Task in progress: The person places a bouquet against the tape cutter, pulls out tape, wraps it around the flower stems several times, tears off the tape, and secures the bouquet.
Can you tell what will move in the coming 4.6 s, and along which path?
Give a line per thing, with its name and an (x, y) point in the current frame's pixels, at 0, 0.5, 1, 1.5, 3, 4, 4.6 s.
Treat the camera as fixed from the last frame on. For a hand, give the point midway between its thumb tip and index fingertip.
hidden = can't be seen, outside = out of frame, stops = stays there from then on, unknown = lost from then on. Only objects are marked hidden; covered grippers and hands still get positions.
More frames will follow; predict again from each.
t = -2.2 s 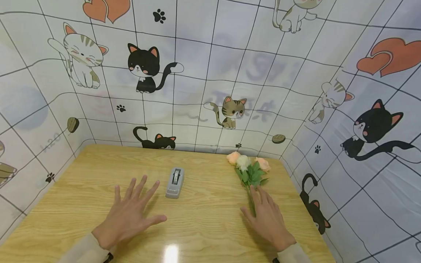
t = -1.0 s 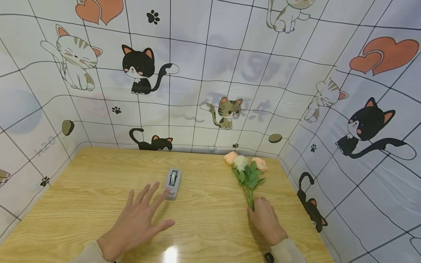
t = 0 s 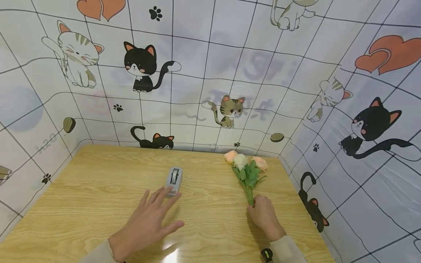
bouquet of peach and white roses: (247, 174) (242, 171) (234, 167) (223, 162) (174, 165) (130, 187) (129, 191)
left hand: (184, 207) (189, 207) (190, 205) (185, 202) (165, 189) (169, 185) (170, 187)
right hand: (255, 209) (254, 202) (250, 199) (239, 195) (199, 197) (176, 210) (177, 210)

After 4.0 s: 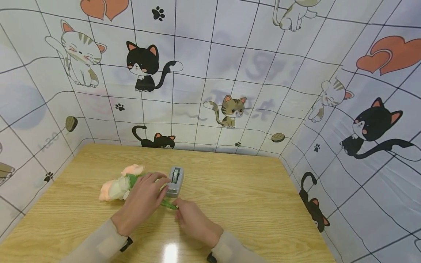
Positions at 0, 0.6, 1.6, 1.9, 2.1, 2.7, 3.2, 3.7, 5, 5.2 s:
bouquet of peach and white roses: (132, 186) (131, 190) (126, 196) stops
left hand: (171, 185) (171, 186) (172, 186) (172, 187) (173, 187) (173, 186) (172, 187) (175, 188) (165, 214) (164, 216)
right hand: (178, 209) (179, 209) (176, 209) (181, 193) (183, 182) (182, 177) stops

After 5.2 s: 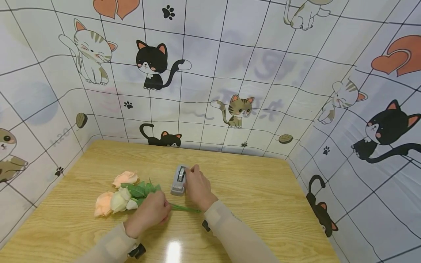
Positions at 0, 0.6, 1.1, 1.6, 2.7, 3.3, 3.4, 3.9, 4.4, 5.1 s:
left hand: (169, 214) (169, 210) (169, 211) (172, 204) (173, 209) (175, 209) (176, 210) (174, 209) (174, 199) (174, 203)
right hand: (187, 177) (187, 177) (187, 176) (187, 176) (189, 190) (182, 209) (182, 209) (180, 208) (180, 206) (181, 203)

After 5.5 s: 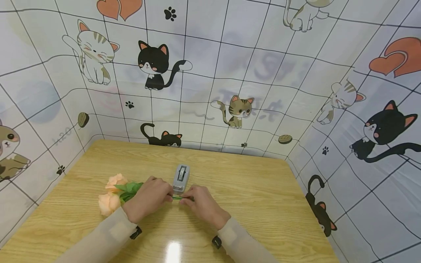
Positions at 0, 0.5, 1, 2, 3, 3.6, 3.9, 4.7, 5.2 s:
right hand: (182, 201) (182, 200) (182, 199) (185, 187) (187, 189) (185, 186) (185, 201) (182, 207) (181, 207)

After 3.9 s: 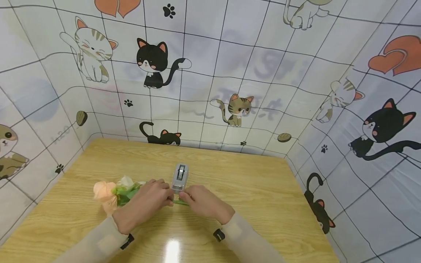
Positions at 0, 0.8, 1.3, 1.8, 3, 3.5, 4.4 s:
left hand: (174, 205) (174, 204) (176, 198) (177, 201) (175, 204) (173, 202) (175, 196)

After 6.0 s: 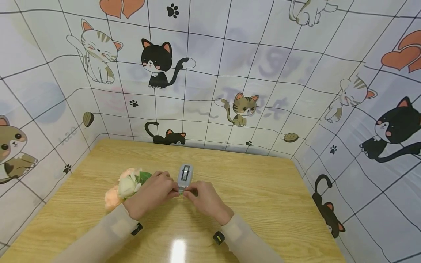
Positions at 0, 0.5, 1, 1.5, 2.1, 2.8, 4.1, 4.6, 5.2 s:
bouquet of peach and white roses: (139, 183) (139, 182) (139, 184) (140, 184) (142, 183) (142, 182) (140, 183) (141, 179) (151, 168)
right hand: (185, 195) (186, 197) (186, 198) (185, 199) (184, 198) (184, 199) (182, 201) (187, 201) (191, 202)

